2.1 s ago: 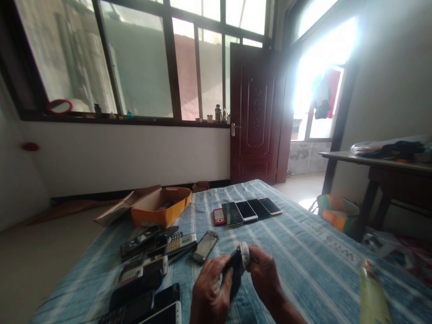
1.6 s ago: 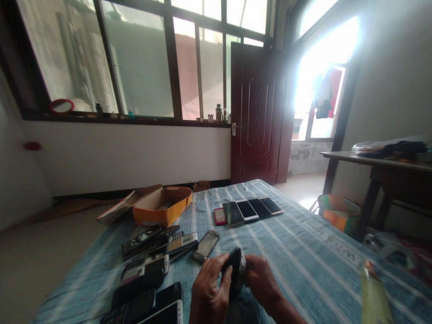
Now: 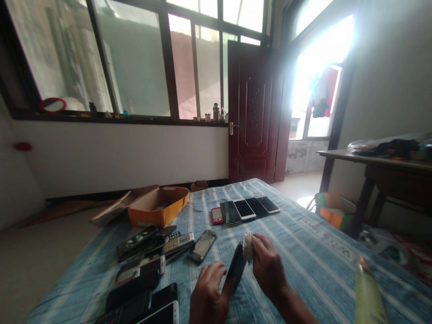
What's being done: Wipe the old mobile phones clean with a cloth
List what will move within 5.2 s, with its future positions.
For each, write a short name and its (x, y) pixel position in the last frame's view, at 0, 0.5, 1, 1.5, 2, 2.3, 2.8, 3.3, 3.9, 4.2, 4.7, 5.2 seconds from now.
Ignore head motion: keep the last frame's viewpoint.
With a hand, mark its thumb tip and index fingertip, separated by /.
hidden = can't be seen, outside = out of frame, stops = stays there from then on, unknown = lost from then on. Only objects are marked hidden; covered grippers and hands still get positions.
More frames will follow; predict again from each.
dark smartphone: (236, 267) (238, 265) (239, 267) (241, 264) (239, 267) (239, 270) (231, 279) (230, 281) (230, 286) (234, 279) (236, 281) (233, 286)
small white cloth: (248, 247) (253, 247) (251, 246) (253, 243) (251, 246) (251, 248) (234, 269) (233, 271) (235, 271) (223, 280) (246, 261) (236, 272)
left hand: (231, 273)/(229, 273) (227, 276)/(230, 273) (229, 275)/(233, 276) (227, 275)/(231, 275) (227, 275)/(232, 278) (227, 277)/(232, 282) (225, 278)/(232, 282) (226, 279)/(232, 281) (225, 292)/(226, 299) (224, 289)/(227, 296) (226, 292)/(228, 300) (224, 292)/(229, 302)
right hand: (257, 247)/(245, 241) (259, 249)/(253, 254) (257, 249)/(251, 256) (255, 245)/(252, 253) (255, 248)/(249, 251) (257, 248)/(247, 246) (239, 263)/(232, 267) (237, 267)/(231, 270) (239, 267)/(232, 268) (228, 284)/(219, 281) (253, 259)/(241, 254) (243, 270)/(232, 264)

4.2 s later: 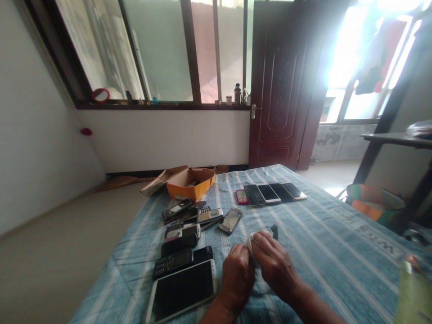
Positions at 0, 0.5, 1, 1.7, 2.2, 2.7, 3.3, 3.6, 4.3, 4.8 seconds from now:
small white cloth: (251, 247) (271, 235) (262, 242) (262, 243) (258, 251) (258, 247) (270, 235) (258, 246) (266, 240) (270, 235)
right hand: (256, 250)/(247, 246) (279, 234)/(266, 228) (269, 241)/(258, 236) (269, 241)/(260, 236) (264, 248)/(255, 243) (265, 245)/(256, 239) (278, 234)/(269, 230) (266, 246)/(255, 239) (273, 239)/(262, 234) (277, 233)/(267, 230)

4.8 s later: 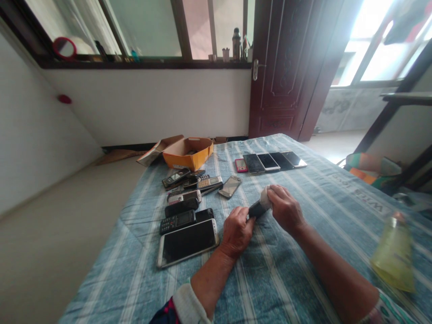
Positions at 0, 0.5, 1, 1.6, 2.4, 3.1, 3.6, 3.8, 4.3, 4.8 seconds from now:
dark smartphone: (256, 210) (254, 210) (251, 210) (247, 207) (248, 210) (252, 211) stops
small white cloth: (265, 198) (252, 208) (258, 203) (256, 204) (254, 208) (259, 202) (259, 202) (261, 202) (257, 210) (259, 206)
right hand: (272, 196)/(263, 194) (259, 208)/(249, 205) (265, 201)/(255, 200) (262, 205)/(255, 207) (259, 216)/(256, 217) (264, 208)/(259, 213) (259, 213)/(250, 213) (268, 208)/(260, 210) (265, 214)/(262, 222) (266, 211)/(262, 218)

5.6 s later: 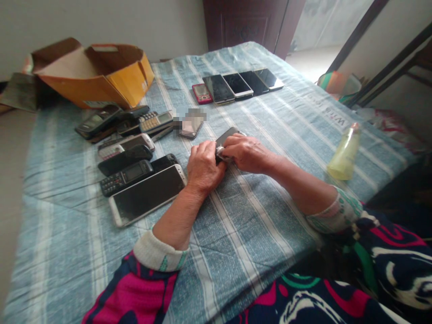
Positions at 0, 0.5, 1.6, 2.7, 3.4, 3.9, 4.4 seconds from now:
small white cloth: (222, 152) (225, 154) (242, 138) (225, 159) (224, 158) (226, 158) (227, 158)
left hand: (223, 159)/(219, 151) (224, 160)/(221, 152) (225, 160)/(221, 150) (221, 164)/(221, 150) (221, 160)/(221, 159) stops
right hand: (230, 155)/(228, 162) (233, 155)/(230, 163) (249, 138)/(242, 140) (230, 160)/(228, 163) stops

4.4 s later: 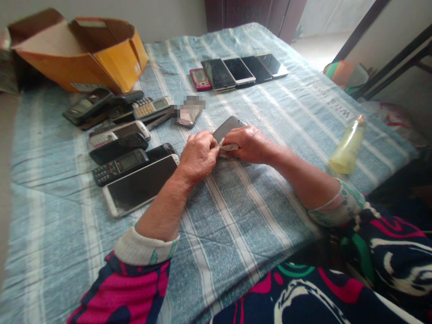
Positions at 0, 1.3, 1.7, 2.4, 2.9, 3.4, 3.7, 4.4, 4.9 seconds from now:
small white cloth: (226, 148) (241, 133) (243, 131) (238, 137) (236, 143) (241, 138) (241, 133) (243, 128) (244, 125)
left hand: (217, 148)/(218, 152) (230, 152)/(221, 139) (230, 152)/(221, 139) (228, 151)/(221, 141) (232, 147)/(221, 140) (231, 150)/(224, 139) (230, 151)/(223, 139) (230, 152)/(227, 141) (228, 152)/(226, 142)
right hand: (226, 150)/(225, 153) (240, 133)/(238, 135) (243, 129)/(240, 131) (240, 138)/(237, 142) (240, 147)/(237, 148) (242, 139)/(240, 140) (241, 132)/(240, 135) (243, 128)/(242, 130) (248, 124)/(242, 125)

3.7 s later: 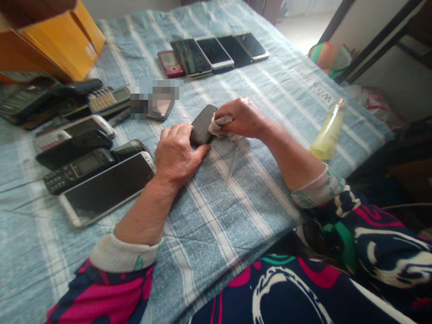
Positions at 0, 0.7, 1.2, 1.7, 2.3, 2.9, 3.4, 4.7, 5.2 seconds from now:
small white cloth: (219, 125) (221, 120) (222, 117) (203, 135) (207, 129) (203, 123) (204, 118) (220, 102) (209, 99)
left hand: (208, 146)/(200, 133) (208, 147)/(204, 135) (206, 147)/(203, 137) (208, 143)/(196, 134) (207, 146)/(198, 133) (208, 146)/(196, 133) (212, 143)/(195, 134) (205, 139)/(192, 114) (194, 139)/(193, 116)
right hand: (218, 125)/(219, 128) (220, 120)/(220, 122) (226, 115)/(221, 116) (211, 135)/(204, 140) (216, 127)/(209, 135) (207, 121)/(204, 129) (210, 117)/(204, 123) (222, 99)/(210, 97) (216, 98)/(199, 97)

